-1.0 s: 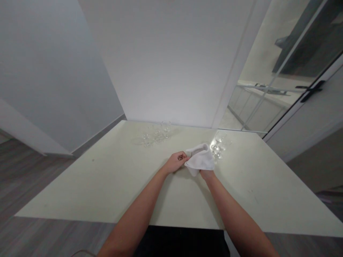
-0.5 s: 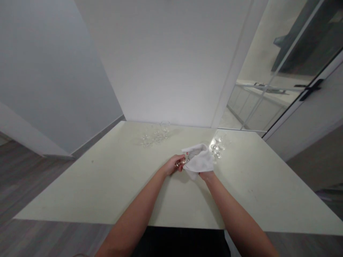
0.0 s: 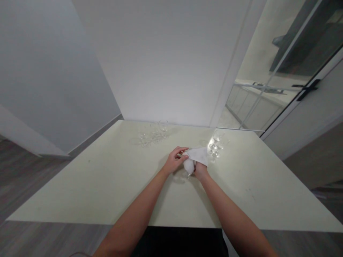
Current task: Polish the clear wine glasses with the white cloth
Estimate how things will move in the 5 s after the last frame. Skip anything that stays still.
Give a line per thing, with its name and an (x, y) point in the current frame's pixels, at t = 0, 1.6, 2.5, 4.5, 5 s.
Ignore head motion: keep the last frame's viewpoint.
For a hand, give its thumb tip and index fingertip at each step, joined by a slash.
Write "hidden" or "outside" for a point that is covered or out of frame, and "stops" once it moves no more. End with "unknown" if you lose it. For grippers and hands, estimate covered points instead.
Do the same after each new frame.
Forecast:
white cloth: hidden (187, 167) (186, 168) hidden (193, 160)
clear wine glass: (187, 163) (183, 157) stops
left hand: (187, 156)/(188, 150) (183, 152)/(183, 146) (185, 156)/(184, 146) (184, 155)/(180, 143) (185, 154)/(178, 141)

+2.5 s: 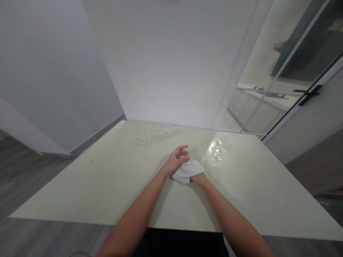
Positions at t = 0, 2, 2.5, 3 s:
white cloth: (188, 170) hidden (195, 162) (199, 164)
left hand: (188, 157)/(187, 147) (187, 156)/(183, 144) (188, 156)/(181, 143) (193, 170)/(196, 155)

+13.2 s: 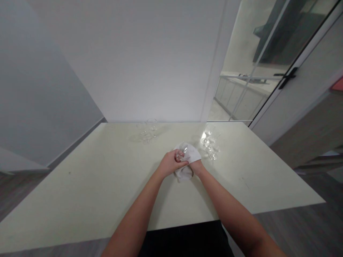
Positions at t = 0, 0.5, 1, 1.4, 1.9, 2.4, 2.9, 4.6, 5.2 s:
clear wine glass: (182, 153) (185, 156) (181, 158) (183, 163) (183, 160) (184, 162) (182, 162) (182, 163) (181, 165)
left hand: (188, 164)/(184, 157) (190, 159)/(188, 154) (185, 157)/(183, 154) (185, 153)/(187, 162) (186, 157)/(185, 163) (187, 157)/(184, 165) (187, 158)/(183, 166) (187, 154)/(185, 161) (184, 151)/(184, 164)
right hand: (179, 154)/(177, 151) (188, 150)/(181, 161) (184, 154)/(188, 148) (189, 152)/(188, 150) (188, 151)/(188, 148) (187, 152)/(187, 149) (183, 156)/(185, 150) (189, 149)/(190, 149) (186, 152)/(187, 150)

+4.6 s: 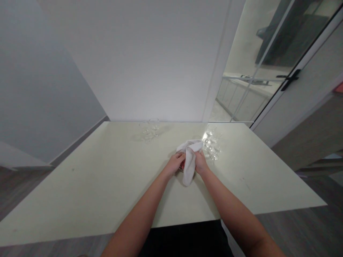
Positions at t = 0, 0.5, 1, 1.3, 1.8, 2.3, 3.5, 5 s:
white cloth: (189, 160) (189, 161) (190, 162) (190, 163) (189, 162) (186, 166) (190, 175) (187, 179)
left hand: (188, 153)/(186, 161) (186, 151)/(186, 163) (186, 153)/(185, 167) (191, 156)/(189, 163) (192, 160)/(190, 160) (189, 162)/(184, 158) (189, 161)/(184, 151) (186, 166)/(178, 159)
right hand: (191, 149)/(191, 148) (188, 152)/(188, 150) (188, 151)/(187, 151) (190, 149)/(191, 148) (189, 151)/(191, 147) (190, 151)/(186, 151) (187, 158)/(186, 161) (185, 166)/(186, 168)

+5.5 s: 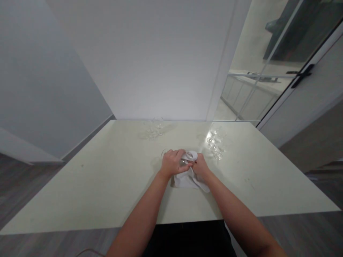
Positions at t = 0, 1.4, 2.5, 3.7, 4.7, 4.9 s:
white cloth: (190, 176) (188, 169) (190, 156) (192, 156) (191, 166) (192, 165)
clear wine glass: (182, 160) (183, 150) (176, 147) (180, 146) (180, 147) (176, 145)
left hand: (191, 164)/(185, 154) (182, 147)/(184, 144) (163, 140)/(172, 142) (170, 142)/(171, 138) (178, 144)/(175, 138) (167, 140)/(173, 141)
right hand: (189, 161)/(189, 164) (184, 162)/(181, 160) (199, 144)/(193, 143) (200, 144)/(188, 144) (191, 152)/(190, 150) (191, 154)/(190, 148)

